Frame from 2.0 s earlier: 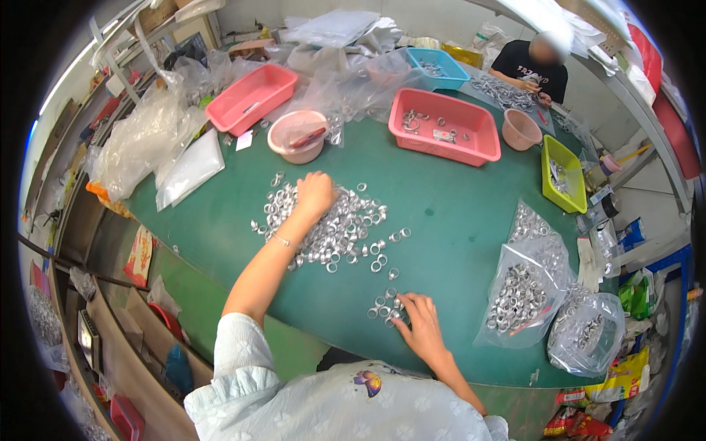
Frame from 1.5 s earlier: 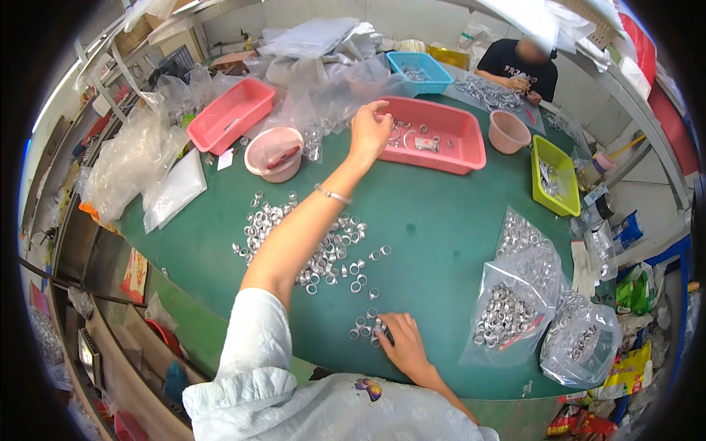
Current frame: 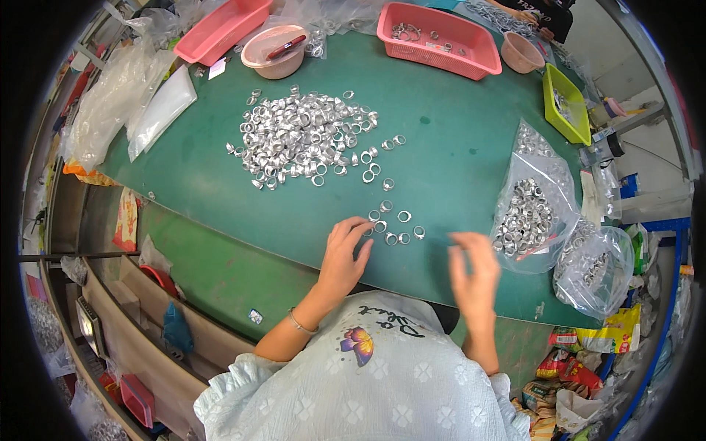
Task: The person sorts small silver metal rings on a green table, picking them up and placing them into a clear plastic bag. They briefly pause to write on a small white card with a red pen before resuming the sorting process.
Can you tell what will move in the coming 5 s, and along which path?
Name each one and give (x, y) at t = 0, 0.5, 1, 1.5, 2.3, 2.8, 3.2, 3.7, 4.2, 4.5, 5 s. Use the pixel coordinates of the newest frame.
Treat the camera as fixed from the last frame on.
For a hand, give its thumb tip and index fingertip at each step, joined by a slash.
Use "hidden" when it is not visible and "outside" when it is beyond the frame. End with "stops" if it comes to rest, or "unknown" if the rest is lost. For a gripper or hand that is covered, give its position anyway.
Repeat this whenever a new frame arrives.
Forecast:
silver ring: (419, 233) (404, 238) (509, 237) hidden hidden hidden hidden hidden hidden hidden hidden
small bunch of silver rings: (405, 227) (405, 227) (405, 227) (399, 235) (443, 219) (452, 227) (525, 236) hidden hidden hidden hidden
small bunch of silver rings: hidden hidden hidden hidden hidden hidden (380, 212) (384, 214) (387, 226) (515, 234) hidden
left hand: (369, 244)/(371, 225) (370, 247)/(373, 228) (370, 246)/(374, 227) (367, 248)/(369, 229) (369, 248)/(371, 230) (367, 248)/(369, 229) (366, 247)/(366, 227) (364, 248)/(364, 229) (365, 247)/(366, 227) (362, 248)/(362, 229) (350, 241)/(351, 225)
right hand: (461, 250)/(464, 234) (406, 245)/(411, 240) (492, 237)/(502, 228) (401, 243)/(404, 223) (448, 226)/(447, 208) (460, 230)/(460, 215) (516, 238)/(517, 224) (396, 219)/(393, 208) (388, 234)/(388, 218) (499, 231)/(510, 214) (368, 240)/(373, 222)

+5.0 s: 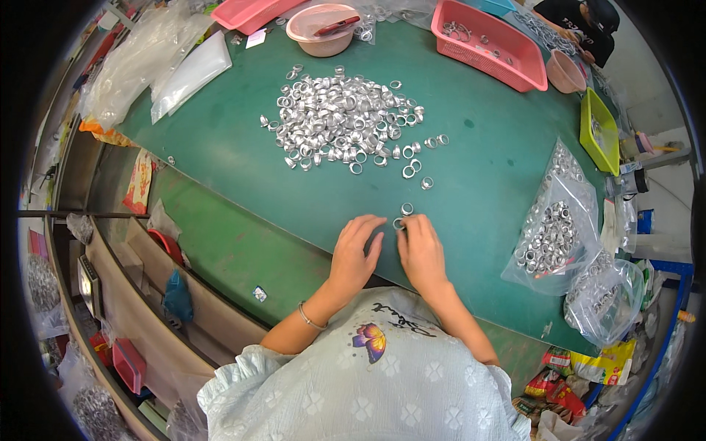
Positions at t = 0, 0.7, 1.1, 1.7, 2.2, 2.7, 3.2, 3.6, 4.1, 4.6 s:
clear plastic bag of silver rings: (550, 236) (550, 236) (550, 236) (598, 199) (585, 196) (573, 195) stops
red pencil: (553, 268) (553, 268) (553, 268) (553, 268) (553, 268) (552, 260) (569, 311) (548, 304) (522, 298) (528, 305)
small white card: hidden hidden hidden (564, 264) (564, 264) (564, 264) (550, 256) (505, 262) (493, 262) (489, 266)
small bunch of silver rings: (403, 218) (530, 259) (541, 266) hidden hidden hidden hidden hidden hidden hidden
left hand: (378, 234)/(382, 218) (380, 235)/(383, 220) (408, 240)/(411, 214) (597, 152)/(582, 171) (566, 133)/(555, 154) (502, 215)/(503, 210) (524, 285)/(537, 268) (477, 299)/(493, 280) (461, 298)/(478, 283) (462, 297)/(475, 283)
right hand: (396, 236)/(404, 218) (507, 243)/(519, 231) (534, 266)/(546, 261) (631, 244)/(621, 235) (593, 276)/(591, 264) (549, 268)/(554, 262) (570, 313)/(573, 300) (553, 288)/(539, 297) (509, 287)/(533, 262) (521, 286)/(516, 271)

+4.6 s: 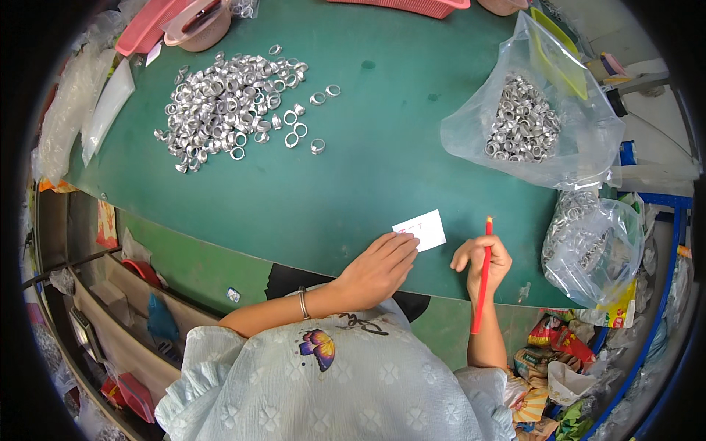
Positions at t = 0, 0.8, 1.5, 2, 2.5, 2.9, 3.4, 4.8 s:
red pencil: (483, 276) (474, 258) (470, 258) (475, 253) (470, 253) (471, 254) (473, 253) (509, 249)
small white card: (420, 232) (417, 228) (416, 229) (416, 229) (415, 229) (416, 228) hidden (500, 207)
right hand: (471, 251)/(463, 231) (447, 225)/(450, 243) (439, 225)/(446, 240) (445, 223)/(449, 240) (438, 223)/(445, 238) (438, 224)/(446, 240) (439, 225)/(447, 243) (518, 234)/(531, 213)

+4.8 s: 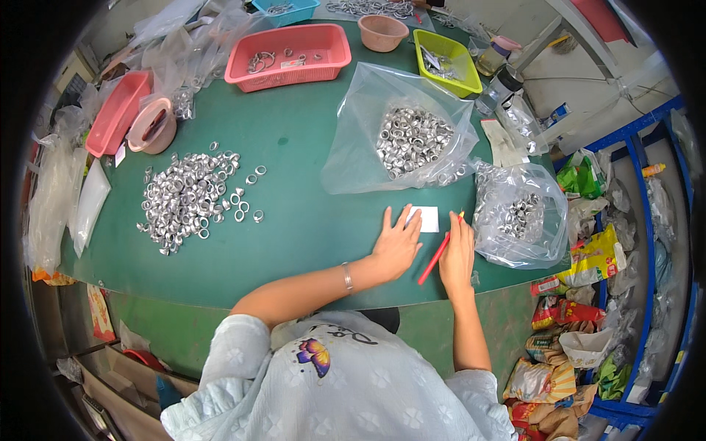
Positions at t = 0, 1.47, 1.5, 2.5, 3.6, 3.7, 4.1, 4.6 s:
clear plastic bag of silver rings: (404, 135) (404, 135) (404, 135) (404, 135) (399, 173) stops
red pencil: (440, 250) (434, 220) stops
heap of silver rings: hidden (238, 214) (241, 216) (285, 216) (270, 226) stops
silver ring: hidden hidden hidden (326, 225) (392, 221) (375, 222) hidden hidden
left hand: (417, 246)/(420, 220) (236, 228)/(203, 214) (240, 229)/(208, 214) (275, 232)/(272, 202) (350, 229)/(362, 215) (334, 248)/(345, 234) (298, 264)/(299, 251) (295, 271)/(296, 257)
right hand: (450, 236)/(455, 214) (235, 219)/(226, 203) (239, 219)/(229, 205) (330, 229)/(333, 221) (390, 226)/(392, 220) (370, 228)/(370, 213) (323, 219)/(317, 209) (320, 247)/(321, 226)

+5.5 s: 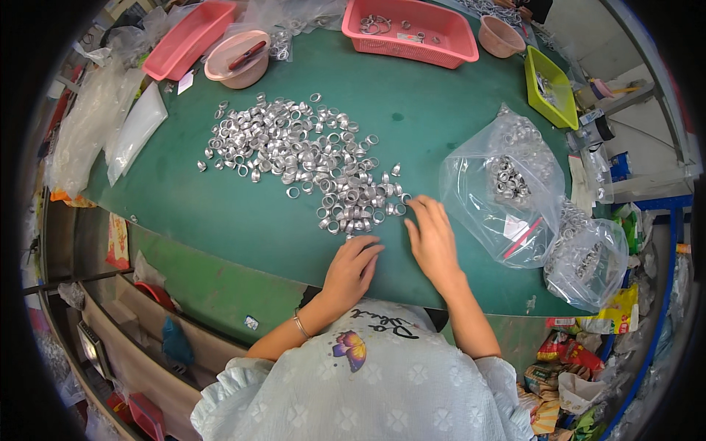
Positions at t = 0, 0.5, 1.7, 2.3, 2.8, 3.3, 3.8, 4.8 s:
small bunch of silver rings: (405, 202) (410, 222) hidden hidden hidden hidden hidden hidden
small bunch of silver rings: hidden (391, 174) (391, 174) (394, 175) (504, 192) hidden hidden hidden
small bunch of silver rings: hidden hidden hidden hidden (385, 187) (386, 192) (411, 216) hidden
right hand: (410, 223)/(416, 202) (407, 228)/(409, 221) (422, 218)/(426, 213) (398, 195)/(393, 174) (481, 204)/(489, 198) (389, 198)/(383, 185) (414, 217)/(414, 211) (401, 218)/(400, 198)

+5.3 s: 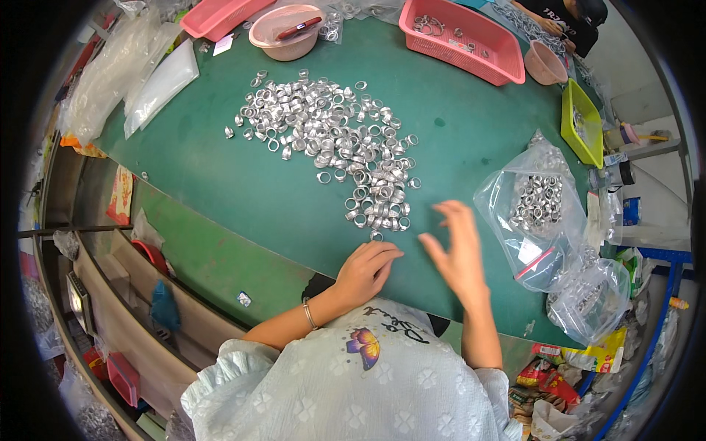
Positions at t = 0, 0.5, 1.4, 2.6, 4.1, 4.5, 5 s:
small bunch of silver rings: (405, 217) (430, 227) hidden hidden hidden hidden hidden
small bunch of silver rings: hidden hidden hidden hidden (400, 201) (404, 201) (534, 217)
right hand: (433, 233)/(446, 207) (420, 232)/(425, 215) (418, 194)/(420, 177) (428, 218)/(423, 210) (504, 230)/(514, 215) (412, 213)/(417, 200) (523, 221)/(534, 211)

